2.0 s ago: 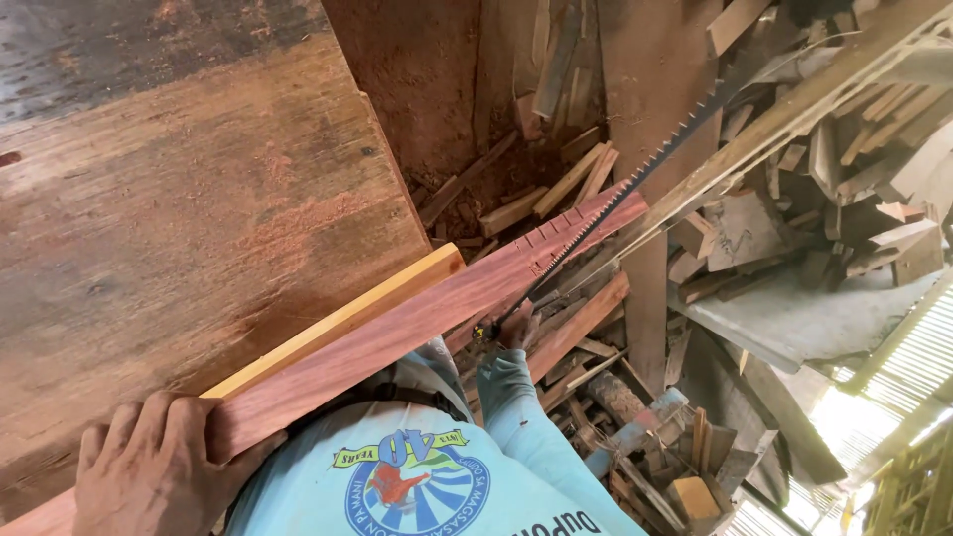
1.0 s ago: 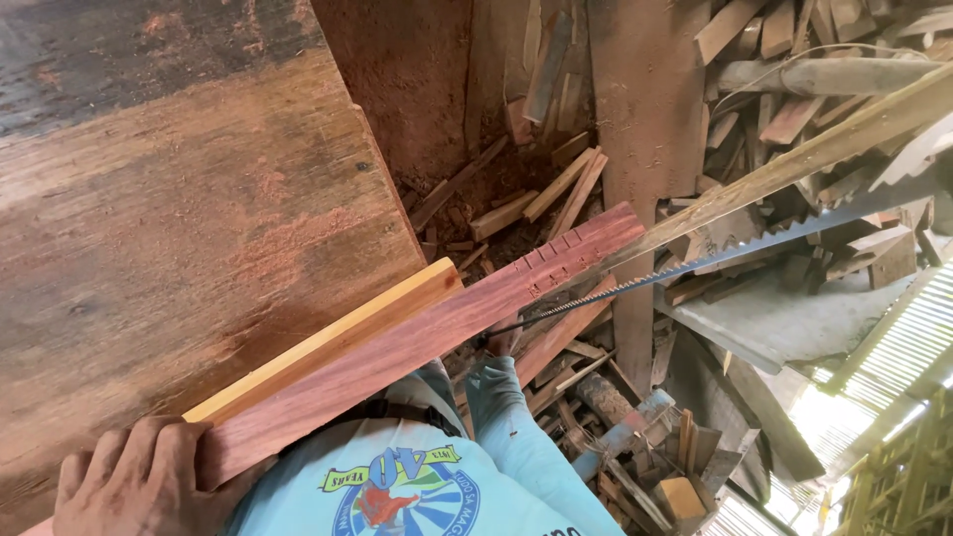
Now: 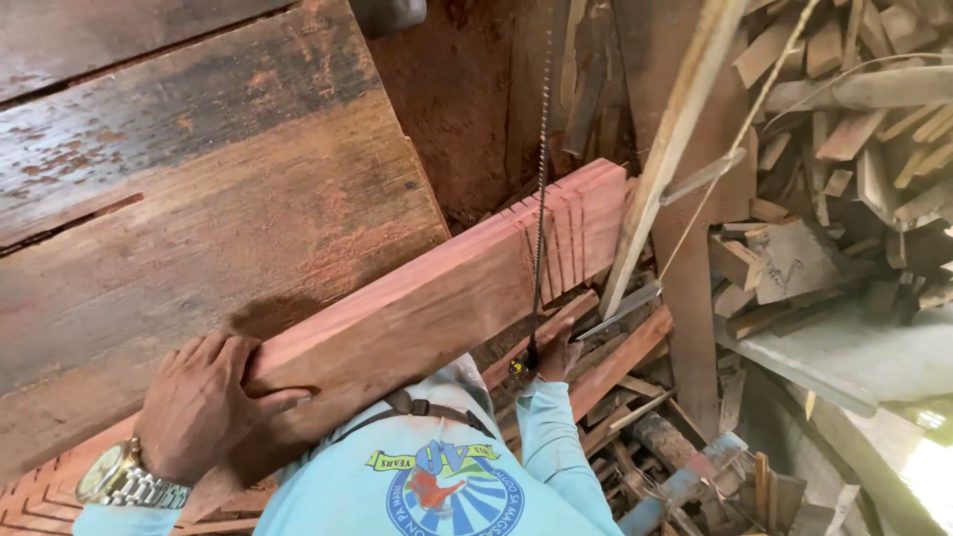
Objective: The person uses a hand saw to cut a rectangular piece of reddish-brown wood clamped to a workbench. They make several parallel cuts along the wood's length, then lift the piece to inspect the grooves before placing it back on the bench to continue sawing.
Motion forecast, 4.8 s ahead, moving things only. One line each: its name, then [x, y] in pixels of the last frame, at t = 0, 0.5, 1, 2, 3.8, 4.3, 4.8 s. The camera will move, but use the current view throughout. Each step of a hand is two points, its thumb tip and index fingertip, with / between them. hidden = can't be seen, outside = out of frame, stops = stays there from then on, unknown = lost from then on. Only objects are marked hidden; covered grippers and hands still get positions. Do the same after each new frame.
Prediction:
wooden frame bow saw: [663, 156] [659, 154] [752, 222] [553, 450] outside stops
reddish-brown grooved plank: [350, 345] [317, 369] [306, 337] [360, 400] [255, 390] [283, 407] [277, 352]
left hand: [305, 395]/[251, 353] [304, 349]/[291, 337] [499, 370]/[515, 351] outside outside/[8, 522] outside outside
right hand: [572, 318]/[566, 318] [570, 311]/[558, 325] [569, 351]/[556, 358] [607, 174]/[635, 149] unknown

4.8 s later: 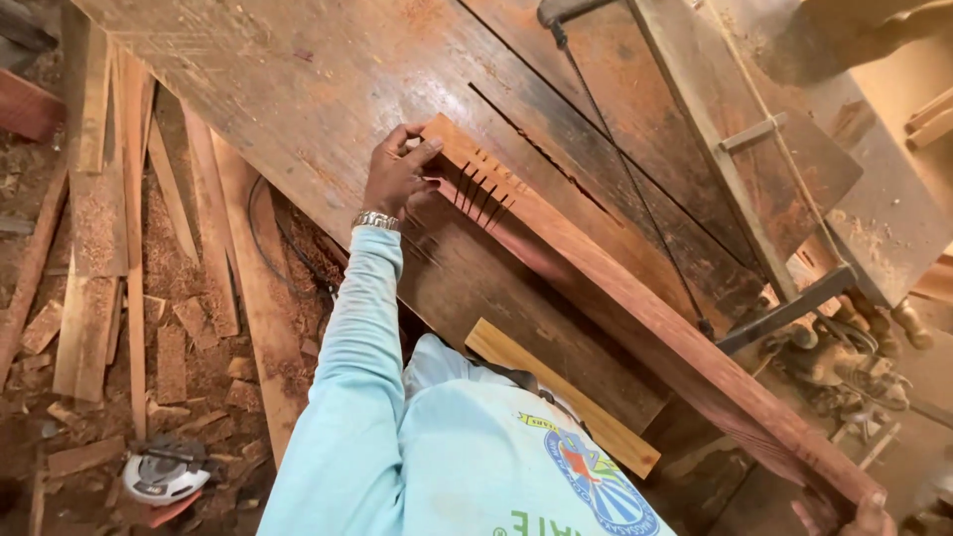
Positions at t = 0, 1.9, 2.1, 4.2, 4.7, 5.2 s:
reddish-brown grooved plank: [648, 328] [550, 318] [536, 321] [490, 424] [363, 427] [345, 420]
right hand: [881, 484]/[839, 475] [810, 526]/[794, 524] [764, 512]/[759, 509] unknown

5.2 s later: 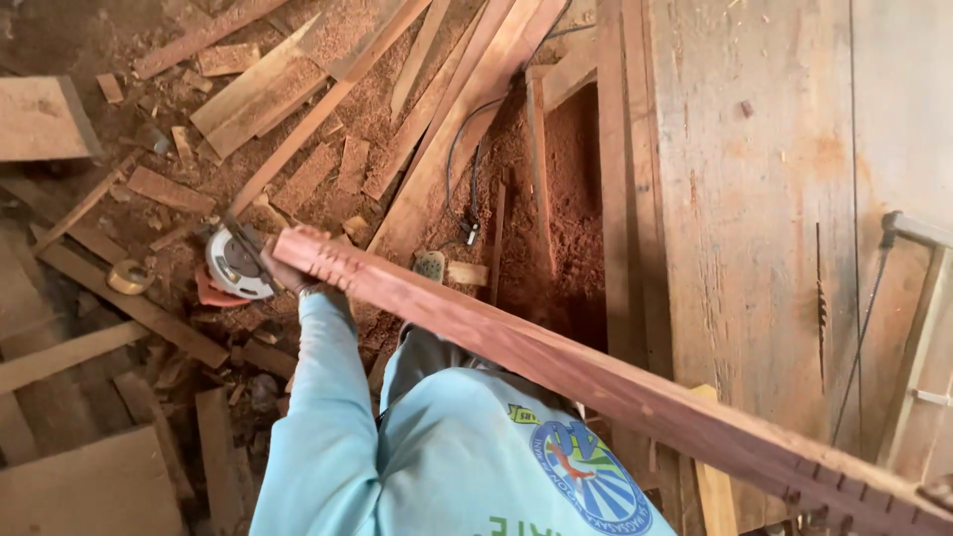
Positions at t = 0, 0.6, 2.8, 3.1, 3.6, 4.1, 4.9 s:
reddish-brown grooved plank: [596, 390] [529, 286] outside outside outside outside outside
left hand: [269, 232]/[294, 222] [281, 120]/[315, 117] outside outside outside outside outside

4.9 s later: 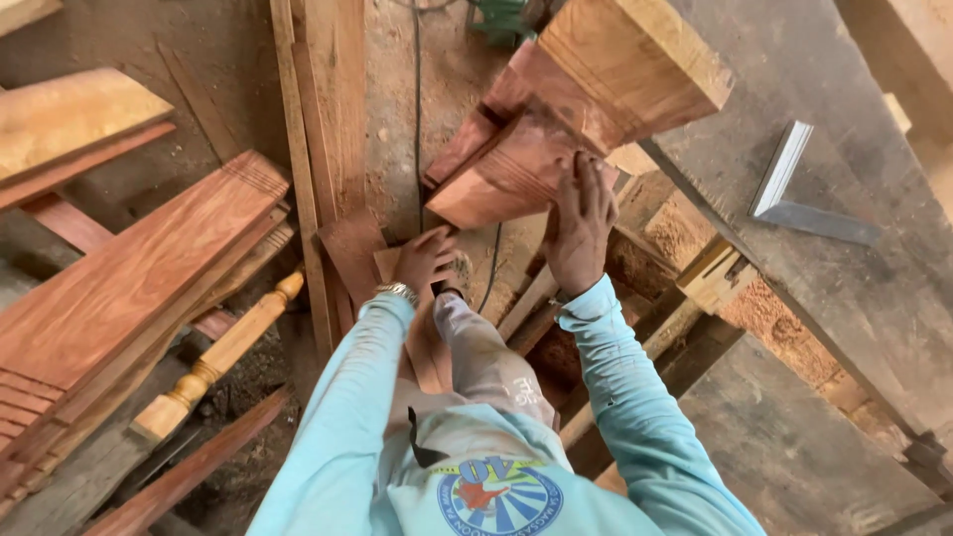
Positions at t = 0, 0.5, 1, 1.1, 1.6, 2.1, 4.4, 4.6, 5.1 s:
reddish-brown grooved plank: [514, 176] [478, 199] stops
reddish-brown grooved plank: [127, 283] [127, 283] [127, 283] [127, 283] [127, 283] [127, 283] [127, 283] [127, 283] [85, 282]
left hand: [440, 233]/[446, 229] [349, 385]/[353, 374] [279, 432]/[282, 438] [270, 438]/[269, 447] [257, 440]/[261, 440] [298, 441]/[300, 439] unknown
right hand: [557, 201]/[567, 159] [566, 317]/[567, 304] outside outside outside outside outside [442, 523]/[438, 526] [434, 475]/[432, 478]

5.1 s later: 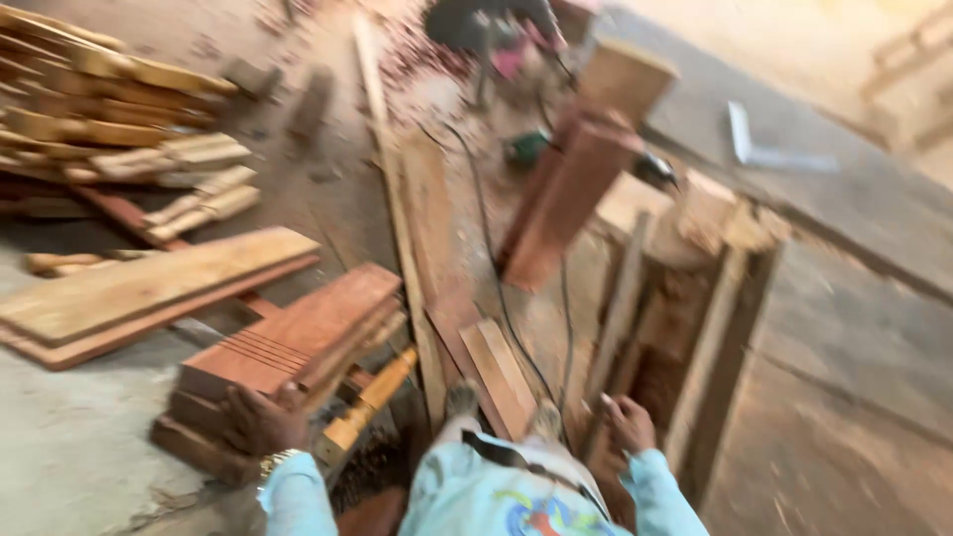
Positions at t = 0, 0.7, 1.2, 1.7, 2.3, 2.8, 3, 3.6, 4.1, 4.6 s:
reddish-brown grooved plank: [298, 331] [297, 330] [344, 334] [368, 322] [375, 314] [411, 297] [430, 297] [438, 317] [515, 366] [495, 379]
left hand: [287, 381]/[230, 380] [283, 365]/[210, 375] [369, 391]/[312, 389] [395, 379]/[341, 364] [352, 358]/[322, 348] [418, 336]/[418, 328] [451, 334]/[457, 324] [405, 356]/[416, 363] [455, 351]/[467, 366] [461, 361]/[480, 364]
right hand: [603, 392]/[601, 404] [586, 418]/[588, 434] [518, 365]/[528, 371] [418, 384]/[399, 320] [385, 360]/[378, 325] [424, 323]/[429, 273] [473, 325]/[472, 291] [474, 368]/[478, 330] [547, 373]/[562, 358] [535, 394]/[557, 380]

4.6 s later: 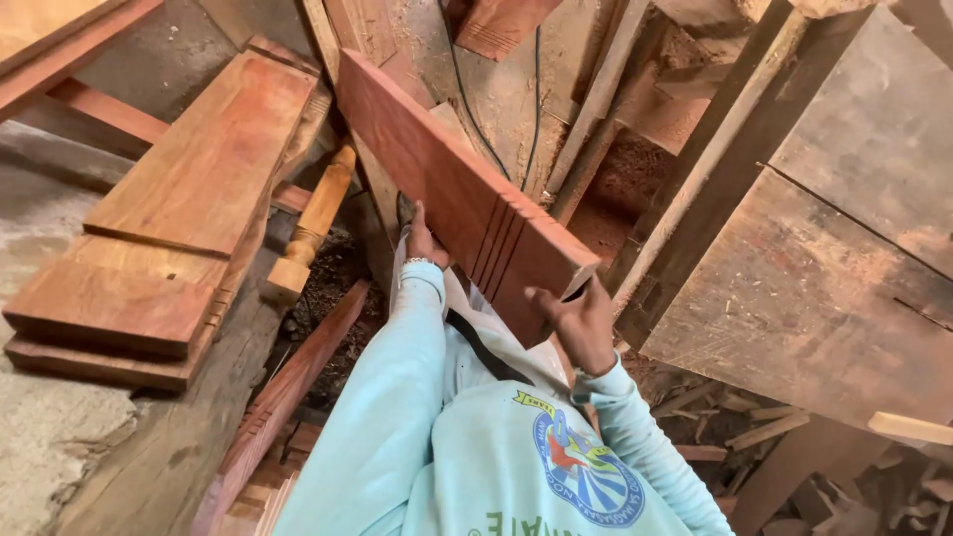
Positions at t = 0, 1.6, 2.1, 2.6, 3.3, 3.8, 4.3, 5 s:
reddish-brown grooved plank: [454, 201] [714, 453] [791, 497] [872, 428] [946, 445] [909, 382] [858, 335] [876, 359]
yellow wood strip: [911, 429] [911, 429] [911, 429] [911, 429] [911, 429] [911, 429] [927, 449] [927, 444]
left hand: [418, 198]/[440, 195] [681, 379]/[664, 359] [761, 424]/[745, 405] [805, 386]/[788, 372] [908, 441]/[895, 429] [888, 433]/[863, 422] [900, 449]/[884, 437] [918, 449]/[895, 436]
right hand: [534, 291]/[558, 264] outside outside [921, 509]/[909, 492] outside outside outside outside

